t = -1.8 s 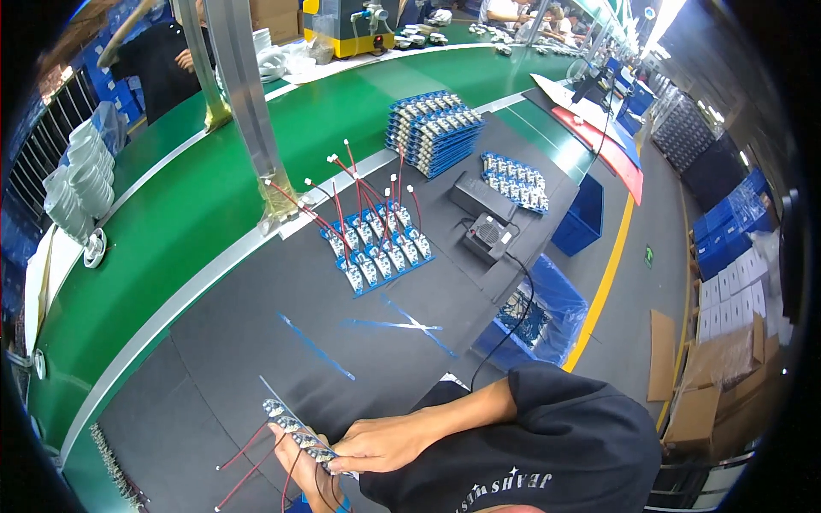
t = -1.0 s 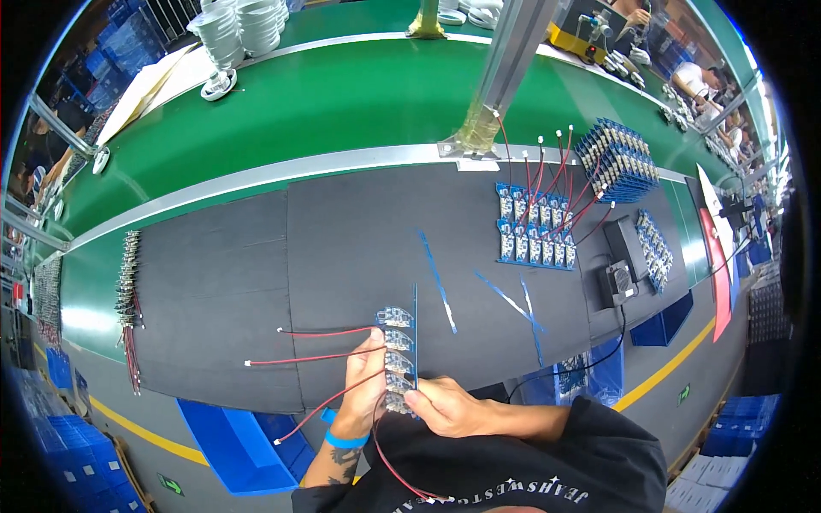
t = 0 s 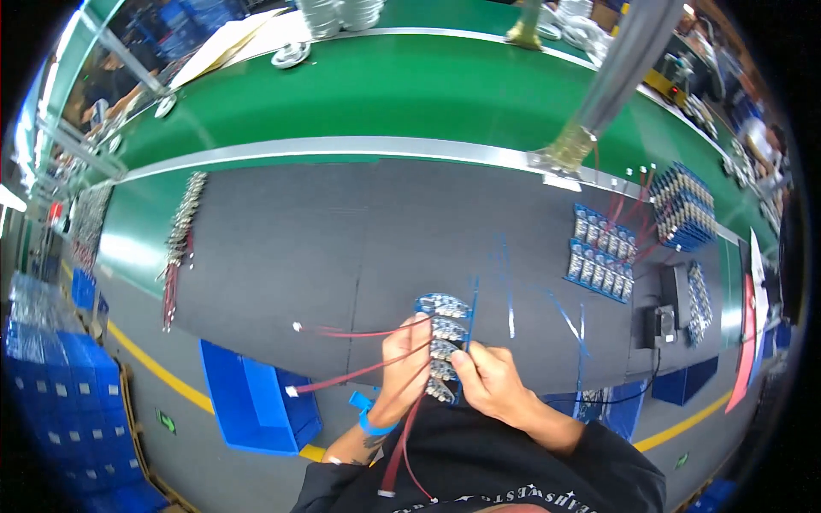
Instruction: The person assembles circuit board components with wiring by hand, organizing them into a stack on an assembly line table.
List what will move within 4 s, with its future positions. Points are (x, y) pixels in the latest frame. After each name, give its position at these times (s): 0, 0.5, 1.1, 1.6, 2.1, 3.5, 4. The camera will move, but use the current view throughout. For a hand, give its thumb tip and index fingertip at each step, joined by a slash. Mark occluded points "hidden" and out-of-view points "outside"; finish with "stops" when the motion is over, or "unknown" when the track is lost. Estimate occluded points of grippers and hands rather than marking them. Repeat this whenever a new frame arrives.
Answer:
circuit board strip with red wires: (444, 346) (449, 359) (447, 361) (449, 364) (451, 370) (476, 313) (441, 341)
thin blue board edge rail: (467, 339) (471, 355) (473, 354) (475, 362) (494, 369) hidden (533, 310)
left hand: (422, 318)/(442, 323) (434, 326)/(457, 343) (425, 318)/(446, 331) (432, 323)/(450, 337) (432, 324)/(457, 344) (459, 316)/(444, 312) (380, 316)/(385, 307)
right hand: (450, 359)/(457, 365) (460, 363)/(458, 377) (456, 383)/(466, 388) (468, 367)/(480, 380) (496, 334)/(490, 367) (503, 314)/(510, 289) (459, 370)/(462, 349)

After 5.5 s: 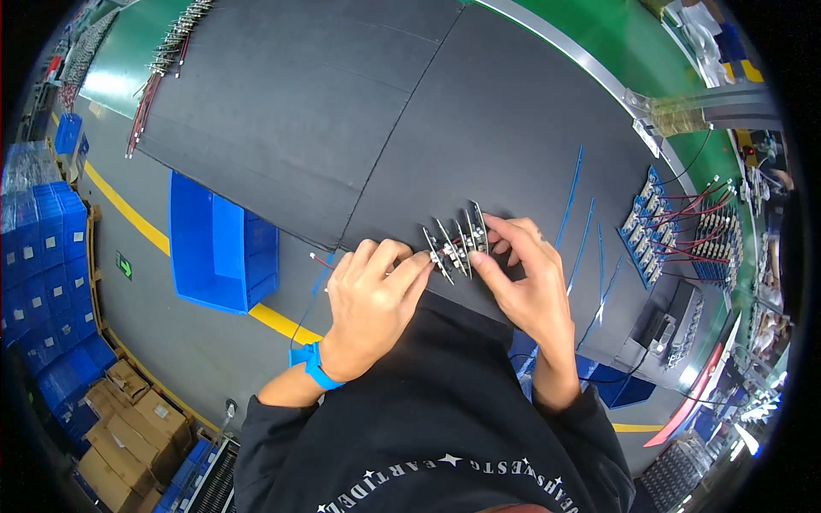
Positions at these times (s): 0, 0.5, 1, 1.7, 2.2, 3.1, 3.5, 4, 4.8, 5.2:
circuit board strip with red wires: (455, 245) (455, 246) (456, 248) (447, 249) (331, 189) (327, 190) (190, 108) (169, 82) (171, 87) (164, 83)
left hand: (423, 268)/(422, 261) (421, 269)/(420, 263) (421, 270)/(420, 264) (423, 277)/(418, 267) (310, 217)/(300, 210) (312, 227)/(305, 218) (171, 139)/(170, 137) (162, 103)/(157, 104) (159, 111)/(157, 110) (159, 114)/(144, 108)
right hand: (480, 254)/(489, 221) (484, 254)/(489, 228) (475, 276)/(494, 231) (471, 265)/(475, 231) (341, 178)/(338, 156) (339, 189)/(338, 165) (199, 104)/(188, 91) (201, 77)/(191, 72) (200, 69)/(192, 73) (199, 65)/(193, 63)

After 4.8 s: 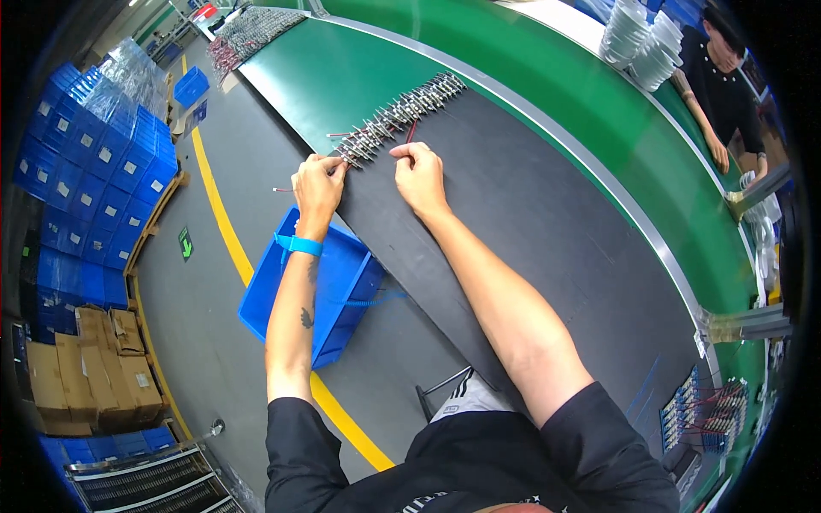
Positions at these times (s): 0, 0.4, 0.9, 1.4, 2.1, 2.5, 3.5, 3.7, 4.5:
circuit board strip with red wires: (670, 421) (670, 421) (670, 421) (660, 421) (646, 395) (646, 376) (651, 367) (655, 355) (571, 429)
circuit board strip with red wires: (688, 398) (688, 398) (688, 398) (685, 400) (665, 430) (667, 409) (670, 432) stops
thin blue board edge rail: (660, 433) (660, 433) (660, 433) (648, 429) (640, 384) (639, 365) (640, 357) (642, 348) (567, 414)
left hand: (342, 165)/(340, 162) (352, 175)/(340, 157) (389, 216)/(384, 195) (497, 313)/(513, 303) (672, 377)/(671, 396) (673, 354)/(675, 374) (654, 336)/(658, 331) (664, 326)/(672, 332) (600, 405)/(600, 419)
right hand: (405, 159)/(395, 156) (405, 153)/(400, 147) (563, 375)/(566, 370) (673, 428)/(674, 430) (685, 438)/(709, 417) (686, 399)/(683, 386) (689, 430)/(688, 425) (705, 485)/(715, 477) (614, 416)/(613, 406)

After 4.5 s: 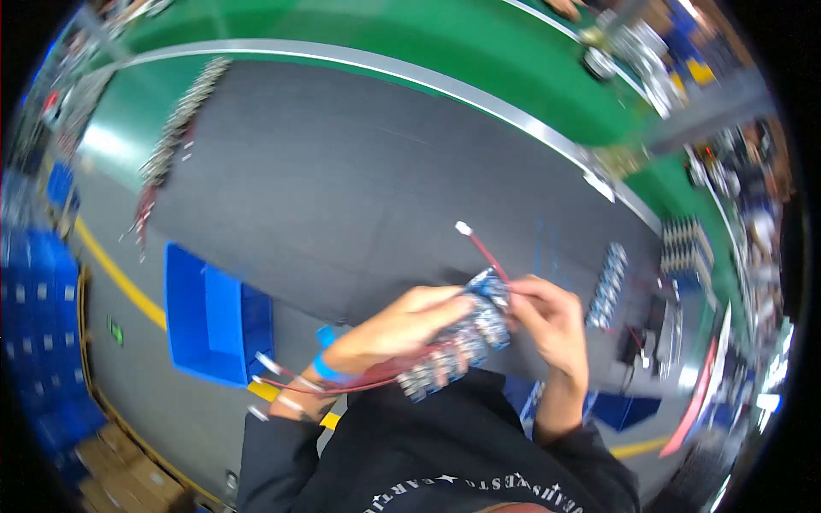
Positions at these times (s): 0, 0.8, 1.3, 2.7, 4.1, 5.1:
circuit board strip with red wires: (459, 336) (442, 361) (427, 343) (492, 306) (493, 282) (497, 285)
thin blue board edge rail: (446, 321) (450, 307) (428, 281) (466, 274) (390, 207) (423, 252)
left hand: (475, 297)/(491, 312) (440, 318)/(453, 346) (427, 298)/(442, 308) (389, 316)/(413, 362) (386, 278)/(407, 277) (431, 329)/(445, 323)
right hand: (513, 301)/(505, 291) (478, 332)/(472, 316) (527, 282)/(534, 261) (487, 321)/(488, 307) (513, 294)/(515, 285) (502, 310)/(508, 295)

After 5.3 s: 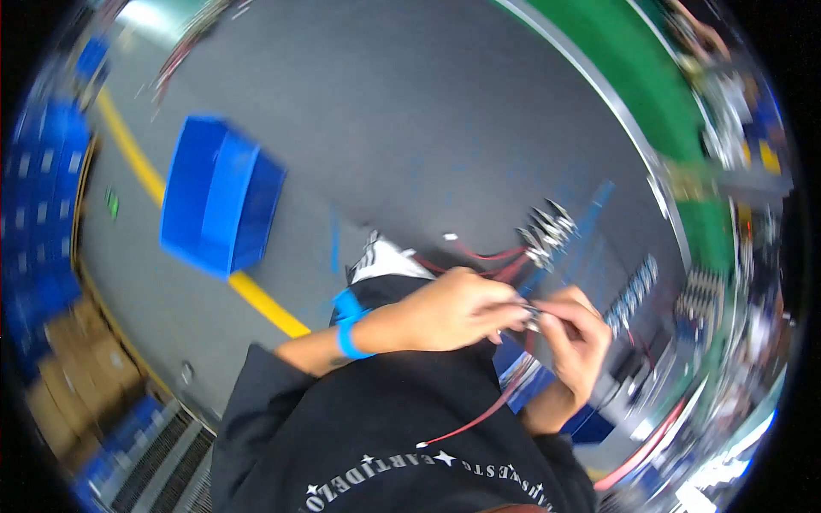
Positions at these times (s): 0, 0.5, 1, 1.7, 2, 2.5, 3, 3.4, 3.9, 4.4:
circuit board strip with red wires: (548, 235) (519, 237) (560, 237) (573, 241) (562, 236) (519, 238) (469, 240) (378, 25) (324, 2) outside
thin blue board edge rail: (568, 239) (557, 262) (438, 200) (608, 248) stops
left hand: (521, 314)/(517, 317) (511, 359)/(481, 383) (466, 308)/(436, 336) (505, 281)/(501, 250) (497, 265)/(493, 248) (449, 262)/(452, 246) (419, 261)/(419, 248) (335, 66)/(337, 56) (307, 29)/(303, 26) outside
right hand: (538, 318)/(539, 303) (532, 348)/(526, 332) (529, 309)/(536, 295) (600, 262)/(613, 255) (560, 235)/(562, 219) (516, 244)/(518, 228) (483, 249)/(484, 234) (416, 66)/(420, 48) (397, 83)/(404, 62) unknown

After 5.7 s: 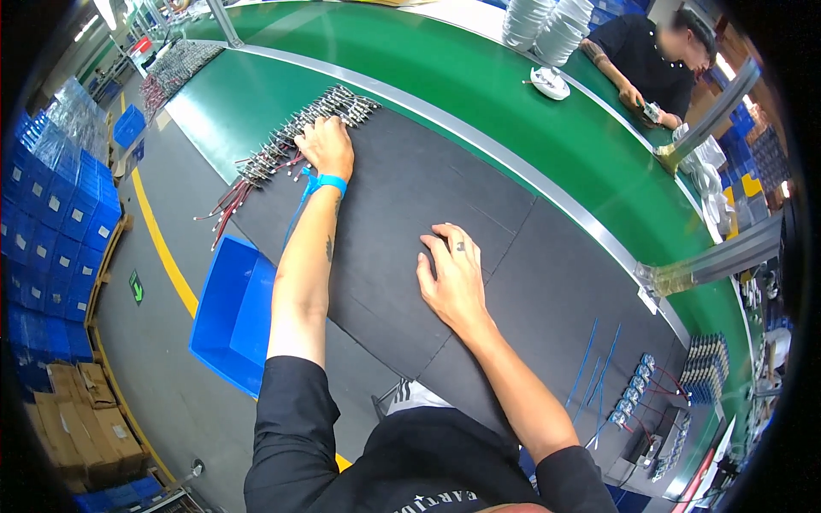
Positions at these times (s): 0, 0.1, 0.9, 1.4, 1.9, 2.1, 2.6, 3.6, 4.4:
circuit board strip with red wires: (634, 391) (634, 391) (634, 391) (630, 374) (560, 335) (556, 331) (555, 344) (578, 365) (575, 369)
left hand: (341, 124)/(337, 125) (339, 125)/(334, 128) (374, 115)/(372, 106) (573, 367)/(577, 361) (565, 308)/(558, 327) (560, 303)/(552, 325) (560, 314)/(543, 341) (589, 333)/(591, 348) (584, 335)/(588, 350)
right hand: (426, 259)/(429, 240) (423, 260)/(426, 241) (591, 433)/(617, 434) (627, 397)/(636, 385) (552, 380)/(547, 380) (541, 380)/(528, 387) (547, 392)/(518, 402) (570, 382)/(553, 406) (602, 372)/(579, 392)

